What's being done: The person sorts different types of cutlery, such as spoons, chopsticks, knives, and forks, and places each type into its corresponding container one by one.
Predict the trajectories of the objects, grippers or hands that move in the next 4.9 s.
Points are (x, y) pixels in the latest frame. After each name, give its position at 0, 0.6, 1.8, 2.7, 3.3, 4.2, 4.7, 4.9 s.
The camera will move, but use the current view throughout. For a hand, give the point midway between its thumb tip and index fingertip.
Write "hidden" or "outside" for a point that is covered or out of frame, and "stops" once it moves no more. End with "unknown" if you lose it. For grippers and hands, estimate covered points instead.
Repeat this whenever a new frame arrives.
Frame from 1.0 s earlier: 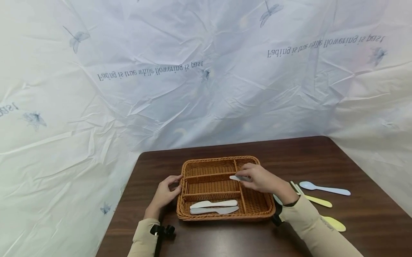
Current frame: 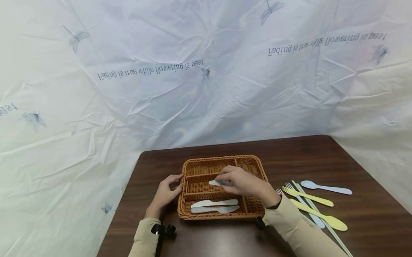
grey plastic knife: (223, 183) (215, 189) (207, 193) (212, 206) stops
right hand: (220, 187) (211, 193) (202, 196) (199, 202) (202, 197) (214, 190) (222, 184) (224, 182)

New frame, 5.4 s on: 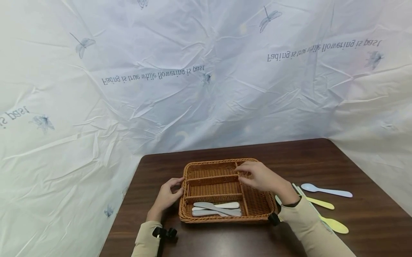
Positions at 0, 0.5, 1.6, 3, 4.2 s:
yellow plastic fork: (312, 200) (312, 200) (312, 200) (299, 193) (287, 181)
right hand: (238, 177) (252, 174) (281, 184) (288, 195) (278, 181)

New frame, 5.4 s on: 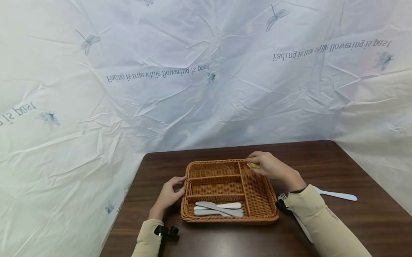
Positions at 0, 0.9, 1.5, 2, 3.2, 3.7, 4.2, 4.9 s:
yellow plastic fork: (258, 167) (237, 166) (224, 166) (216, 168) (216, 191) stops
right hand: (249, 167) (226, 167) (214, 167) (204, 170) (207, 173) (217, 170) (227, 169) (241, 169)

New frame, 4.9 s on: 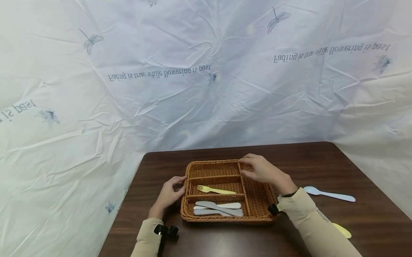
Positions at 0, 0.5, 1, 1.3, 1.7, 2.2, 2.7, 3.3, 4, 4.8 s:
light blue plastic fork: (305, 206) (305, 206) (305, 206) (305, 206) (305, 206) (305, 206) (305, 206) (309, 209) (307, 206) (297, 193)
right hand: (241, 169) (251, 169) (261, 171) (266, 172) (275, 176) (286, 184) (292, 192) (294, 193) (292, 189) (282, 175)

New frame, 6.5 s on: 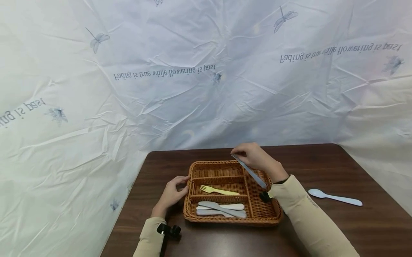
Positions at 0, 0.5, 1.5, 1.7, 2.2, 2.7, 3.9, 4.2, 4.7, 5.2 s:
light blue plastic fork: (249, 171) (239, 169) (221, 190) stops
right hand: (234, 157) (224, 156) (211, 164) (210, 164) (213, 163) (224, 162) (264, 170) (272, 175) (283, 186) (286, 194)

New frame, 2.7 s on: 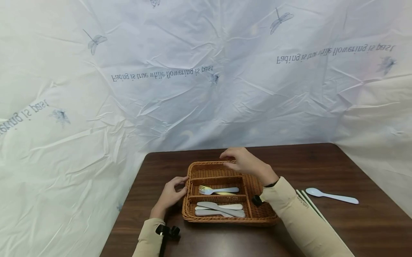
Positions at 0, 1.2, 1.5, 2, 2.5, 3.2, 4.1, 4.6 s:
pale pink plastic fork: (302, 224) (302, 224) (302, 224) (302, 224) (302, 224) (298, 223) (295, 210) (291, 198)
right hand: (222, 163) (263, 170) (270, 175) (281, 186) (284, 194) (284, 201) (285, 185) (281, 176)

